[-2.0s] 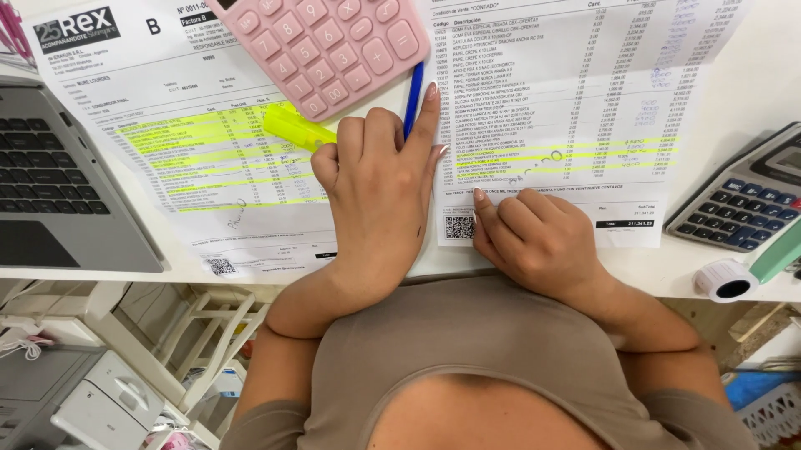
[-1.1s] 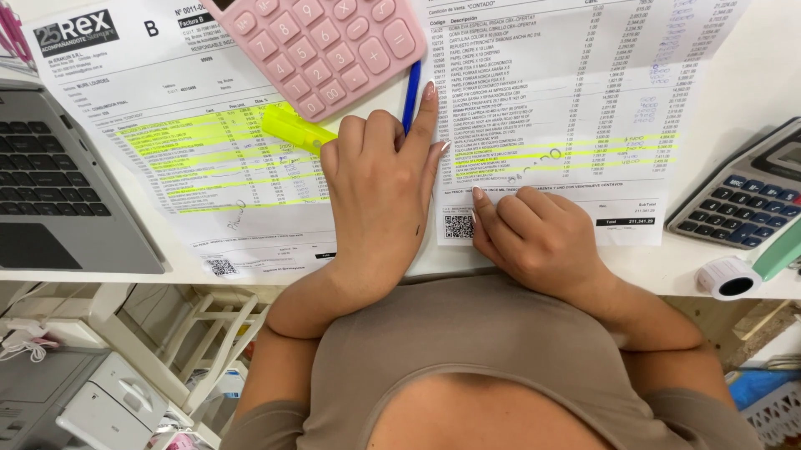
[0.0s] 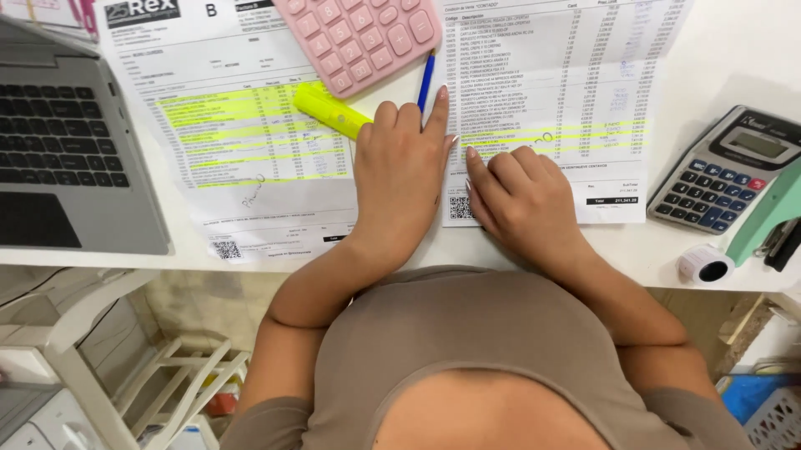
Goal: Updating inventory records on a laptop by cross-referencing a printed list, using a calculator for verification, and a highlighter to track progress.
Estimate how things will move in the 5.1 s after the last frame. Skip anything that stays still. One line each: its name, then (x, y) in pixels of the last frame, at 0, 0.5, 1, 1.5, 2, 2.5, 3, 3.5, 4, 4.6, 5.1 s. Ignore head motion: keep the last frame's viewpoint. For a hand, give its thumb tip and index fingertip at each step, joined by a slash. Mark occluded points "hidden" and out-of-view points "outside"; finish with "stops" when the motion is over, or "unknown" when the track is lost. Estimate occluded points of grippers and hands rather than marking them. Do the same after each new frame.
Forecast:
yellow highlighter: (332, 110) (332, 110) (332, 110) (332, 110) (332, 110) (332, 110) (334, 139) (359, 137) stops
left hand: (450, 135)/(443, 93) (408, 185)/(417, 162) (231, 214)/(206, 181) (196, 178)/(172, 143) (183, 161)/(164, 124) (207, 158)/(176, 111) (214, 146)/(199, 103) (223, 148)/(195, 103) (215, 143)/(184, 100) (199, 132)/(148, 91) (201, 135)/(153, 95)
right hand: (474, 177)/(472, 157) (428, 196)/(428, 179) (258, 216)/(241, 182) (212, 184)/(198, 145) (237, 201)/(227, 175) (247, 191)/(225, 144) (229, 154)/(245, 101) (236, 141)/(259, 97) (222, 141)/(223, 100) (228, 142)/(217, 96) (227, 139)/(202, 97)

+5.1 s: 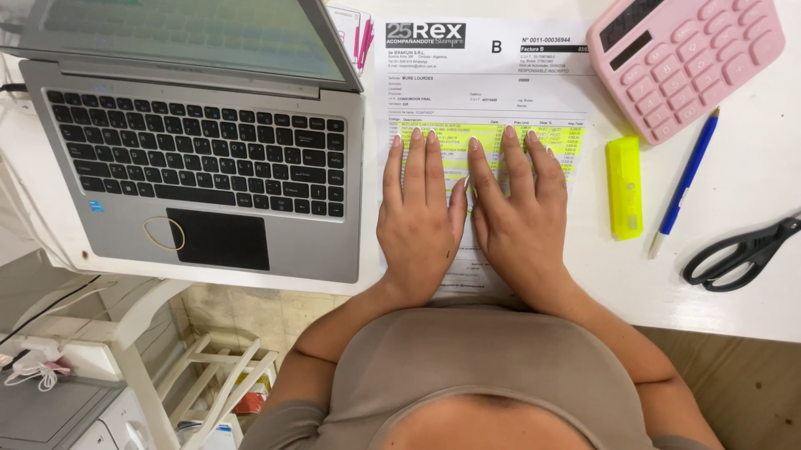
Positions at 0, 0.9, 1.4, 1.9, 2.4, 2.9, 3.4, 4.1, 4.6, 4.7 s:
left hand: (462, 178)/(433, 140) (458, 172)/(412, 133) (459, 174)/(437, 137) (463, 177)/(473, 142) (460, 179)/(477, 143) (457, 179)/(477, 143) (457, 180)/(477, 145) (456, 188)/(474, 160) (345, 249)/(358, 225) (316, 257)/(327, 232)
right hand: (480, 183)/(473, 143) (481, 181)/(472, 141) (481, 181)/(480, 138) (480, 182)/(484, 140) (478, 182)/(487, 140) (479, 181)/(487, 139) (478, 183)/(487, 140) (471, 201)/(486, 167) (370, 242)/(370, 216) (340, 251)/(337, 224)

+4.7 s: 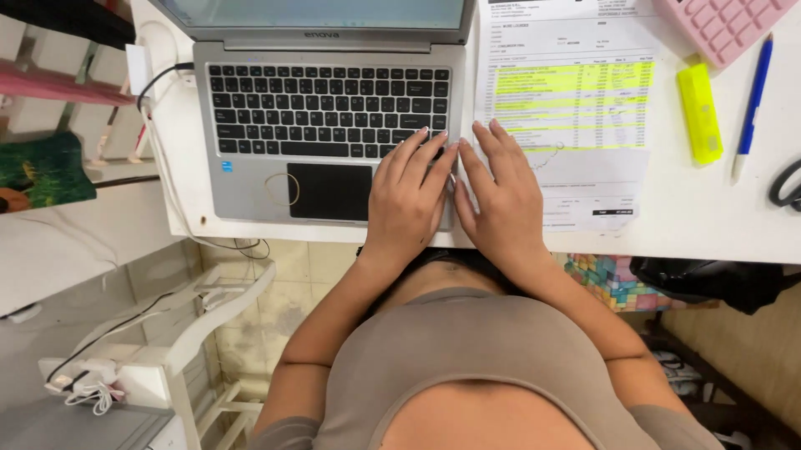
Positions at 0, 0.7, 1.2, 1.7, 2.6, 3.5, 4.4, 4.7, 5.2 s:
left hand: (444, 172)/(456, 146) (324, 194)/(323, 167) (302, 192)/(298, 166) (302, 195)/(299, 170) (302, 197)/(300, 172) (492, 161)/(493, 138) (576, 129)/(595, 81) (573, 133)/(596, 83) (647, 118)/(677, 52)
right hand: (459, 174)/(462, 142) (328, 214)/(323, 190) (314, 238)/(306, 216) (304, 243)/(303, 208) (300, 245)/(301, 206) (463, 204)/(479, 178) (587, 125)/(598, 83) (589, 129)/(603, 87) (677, 73)/(737, 10)

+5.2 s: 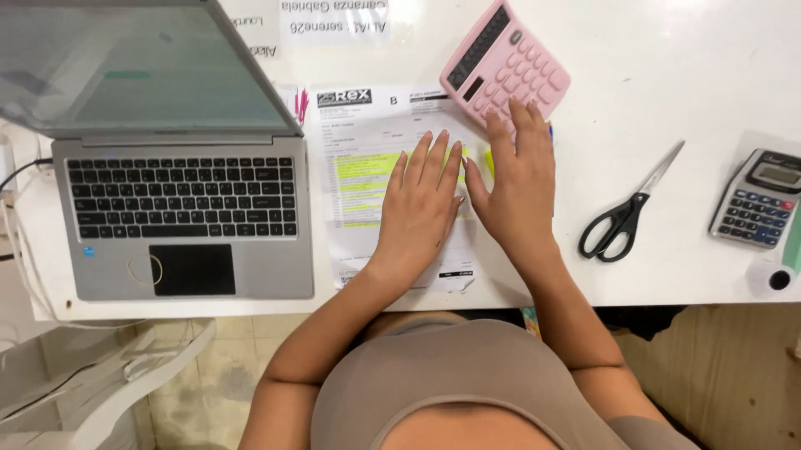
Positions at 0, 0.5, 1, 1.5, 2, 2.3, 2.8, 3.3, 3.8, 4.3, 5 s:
pink calculator: (504, 70) (508, 62) (497, 68) (446, 116) (411, 148) (406, 151) (410, 162) stops
left hand: (457, 194)/(459, 145) (501, 151)/(488, 81) (501, 152)/(491, 68) (440, 182)/(447, 101) (394, 208)/(400, 136) (390, 215)/(382, 155) (390, 218)/(370, 175) (373, 223)/(356, 183) (231, 256)/(212, 223) (121, 269)/(108, 236) (95, 241)/(75, 205)
right hand: (467, 159)/(491, 115) (479, 119)/(534, 34) (470, 122)/(533, 49) (435, 178)/(500, 86) (401, 218)/(455, 144) (400, 222)/(451, 161) (390, 198)/(434, 143) (370, 222)/(381, 173) (226, 265)/(218, 222) (131, 281)/(132, 252) (132, 260)/(133, 239)

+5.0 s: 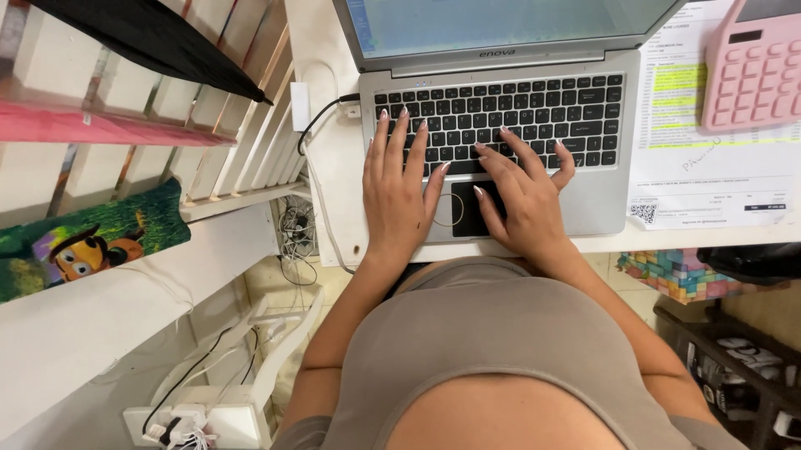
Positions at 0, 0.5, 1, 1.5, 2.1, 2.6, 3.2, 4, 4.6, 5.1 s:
left hand: (444, 163)/(424, 126) (439, 159)/(429, 124) (444, 155)/(432, 123) (415, 168)/(410, 144) (414, 169)/(408, 140) (421, 168)/(414, 141) (439, 165)/(434, 139) (461, 160)/(455, 122) (465, 179)/(456, 141) (483, 182)/(476, 146)
right hand: (475, 185)/(478, 160) (501, 175)/(494, 162) (491, 171)/(483, 158) (452, 177)/(443, 164) (456, 182)/(449, 167) (533, 165)/(526, 145) (516, 158)/(506, 141) (509, 183)/(487, 173) (507, 182)/(505, 165) (506, 173)/(528, 135)

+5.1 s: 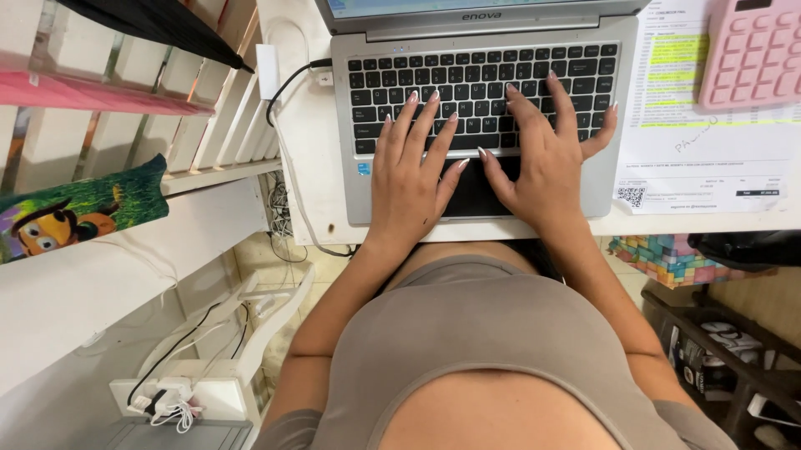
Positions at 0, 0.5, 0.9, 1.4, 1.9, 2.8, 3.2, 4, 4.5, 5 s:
left hand: (463, 157)/(455, 117) (400, 143)/(387, 114) (431, 149)/(422, 114) (431, 154)/(423, 119) (434, 168)/(428, 135) (434, 167)/(429, 141) stops
right hand: (487, 147)/(512, 105) (502, 156)/(497, 130) (498, 145)/(488, 122) (479, 177)/(475, 156) (467, 205)/(476, 171) (478, 203)/(495, 168) (470, 208)/(479, 179) (482, 217)/(488, 177) (476, 222)/(458, 187) (467, 225)/(468, 185)

